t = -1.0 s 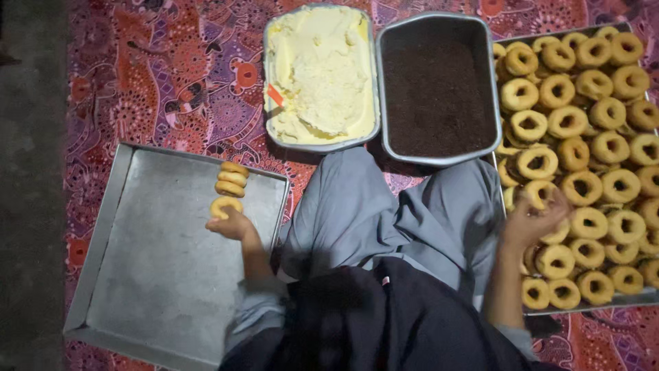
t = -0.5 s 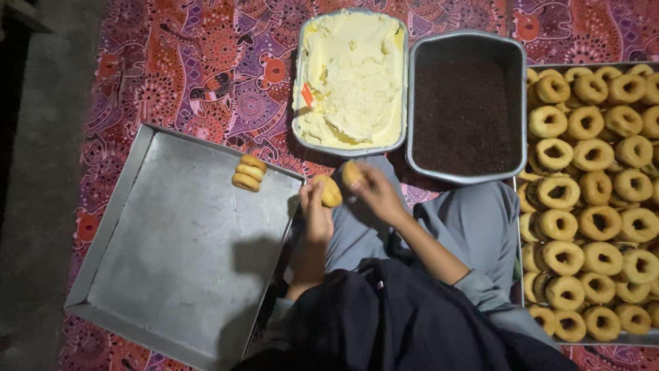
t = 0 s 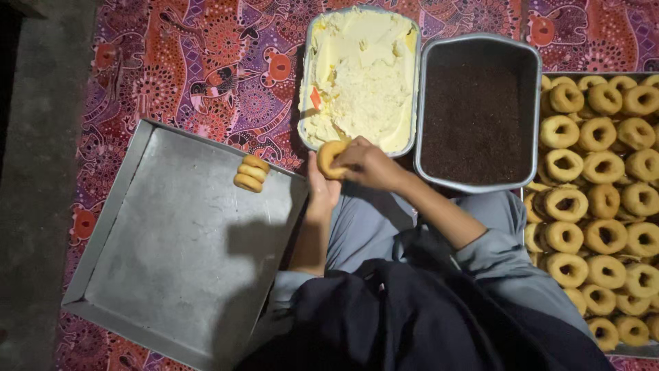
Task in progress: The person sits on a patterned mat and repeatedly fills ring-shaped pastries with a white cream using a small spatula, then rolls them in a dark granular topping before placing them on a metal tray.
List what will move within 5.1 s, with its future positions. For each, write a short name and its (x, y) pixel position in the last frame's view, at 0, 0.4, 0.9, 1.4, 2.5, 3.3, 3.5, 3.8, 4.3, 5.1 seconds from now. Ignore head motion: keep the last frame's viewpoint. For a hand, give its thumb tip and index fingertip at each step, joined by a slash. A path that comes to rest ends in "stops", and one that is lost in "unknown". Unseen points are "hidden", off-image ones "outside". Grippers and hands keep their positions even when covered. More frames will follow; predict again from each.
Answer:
golden ring pastry: (331, 186) (333, 174) (336, 159) (448, 151) (630, 283) hidden hidden hidden hidden hidden
golden ring pastry: (333, 159) (335, 158) (364, 124) (482, 150) (647, 281) hidden hidden hidden hidden hidden
golden ring pastry: (248, 183) (248, 183) (248, 183) (248, 183) (248, 183) (253, 205) (342, 210) (390, 193) (354, 125) (392, 162)
golden ring pastry: (252, 173) (252, 173) (252, 173) (252, 173) (252, 173) (253, 208) (339, 213) (359, 214) (328, 165) (369, 160)
left hand: (309, 155)/(330, 147) (311, 154)/(330, 144) (318, 161)/(333, 148) (444, 158)/(439, 152) (388, 168)/(387, 162) (253, 190)/(240, 204) (341, 213)/(317, 203) (349, 200)/(344, 191) (306, 160)/(325, 152) (354, 156)/(371, 147)
right hand: (347, 159)/(345, 148) (355, 164)/(347, 153) (363, 147)/(361, 139) (489, 155)/(489, 149) (643, 283)/(642, 277) (532, 229)/(526, 227) (385, 215)/(380, 206) (382, 203)/(391, 190) (352, 147)/(347, 136) (407, 171)/(406, 159)

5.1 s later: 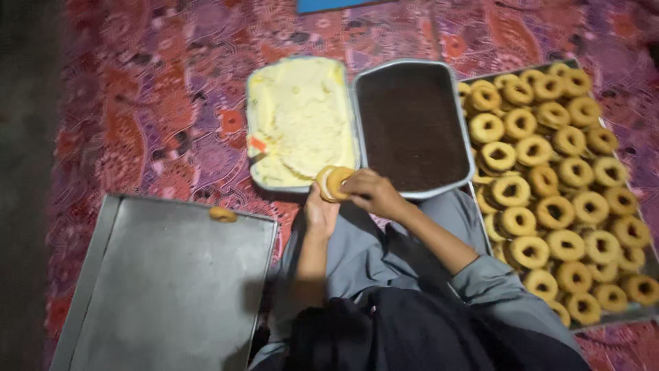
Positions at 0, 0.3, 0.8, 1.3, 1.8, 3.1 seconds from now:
golden ring pastry: (341, 182) (432, 157) (433, 142) (496, 162) (640, 276) (632, 277)
golden ring pastry: (326, 184) (407, 163) (408, 157) (486, 166) hidden hidden
golden ring pastry: (222, 214) (222, 214) (222, 214) (222, 214) (222, 214) (337, 219)
left hand: (311, 184)/(326, 173) (402, 172)/(399, 166) (396, 157)/(406, 150) (420, 155)/(412, 143) (316, 204)/(311, 197) (337, 220)/(327, 212)
right hand: (357, 188)/(354, 177) (439, 159)/(439, 154) (437, 158)/(437, 146) (499, 173)/(502, 165) (657, 270)/(647, 263) (593, 306)/(589, 300)

